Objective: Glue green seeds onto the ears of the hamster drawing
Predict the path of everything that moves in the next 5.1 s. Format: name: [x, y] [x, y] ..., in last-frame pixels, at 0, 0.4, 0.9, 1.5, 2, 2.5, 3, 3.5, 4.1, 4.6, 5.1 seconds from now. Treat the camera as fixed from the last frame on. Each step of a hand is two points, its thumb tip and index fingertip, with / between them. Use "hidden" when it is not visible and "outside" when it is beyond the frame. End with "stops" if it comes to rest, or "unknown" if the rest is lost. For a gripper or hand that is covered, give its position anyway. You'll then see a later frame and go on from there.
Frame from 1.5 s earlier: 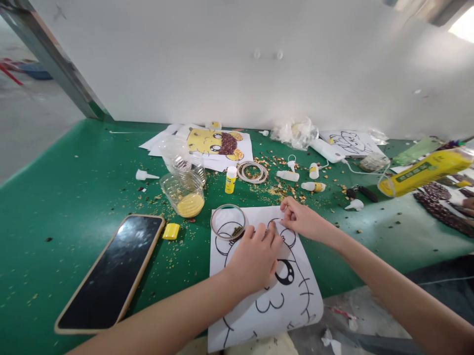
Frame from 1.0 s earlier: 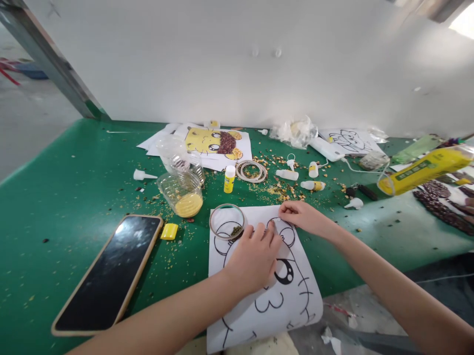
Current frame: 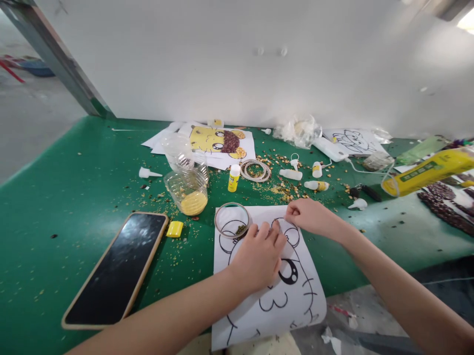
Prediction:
left hand: [281, 254]/[280, 235] [281, 255]/[280, 235] [281, 254]/[280, 235] [281, 254]/[280, 236] [278, 251]/[278, 240] [276, 251]/[277, 240] [274, 236]/[280, 227] [281, 249]/[286, 239] [273, 245]/[279, 236] [270, 250]/[274, 237] [273, 254]/[275, 236]
right hand: [289, 215]/[291, 221] [295, 217]/[286, 217] [297, 234]/[283, 223] [295, 236]/[284, 220] [297, 232]/[294, 226] [301, 216]/[290, 218] [306, 224]/[294, 225] [296, 217]/[282, 217] [283, 198]/[279, 205] [281, 190]/[271, 189] [278, 227]/[279, 229]

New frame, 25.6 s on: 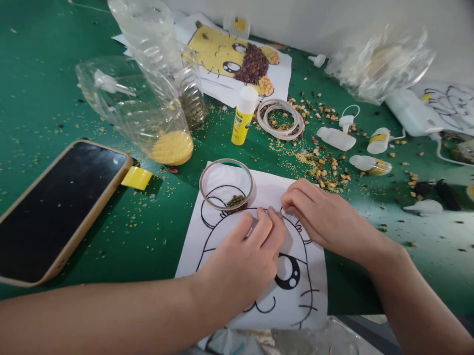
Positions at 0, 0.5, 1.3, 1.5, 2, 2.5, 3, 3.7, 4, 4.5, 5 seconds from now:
left hand: [272, 247]/[276, 224] [271, 246]/[276, 224] [272, 247]/[274, 225] [271, 247]/[274, 225] [272, 248]/[275, 225] [271, 248]/[272, 227] [272, 248]/[273, 226] [269, 246]/[279, 221] [267, 248]/[278, 224] [262, 252]/[278, 224] [263, 255]/[279, 224]
right hand: [295, 209]/[288, 212] [291, 209]/[286, 212] [290, 211]/[285, 213] [295, 211]/[288, 214] [293, 209]/[286, 212] [290, 211]/[284, 213] [292, 211]/[286, 213] [297, 205]/[295, 210] [292, 216]/[284, 217] [289, 214]/[284, 219] [286, 217]/[285, 223]

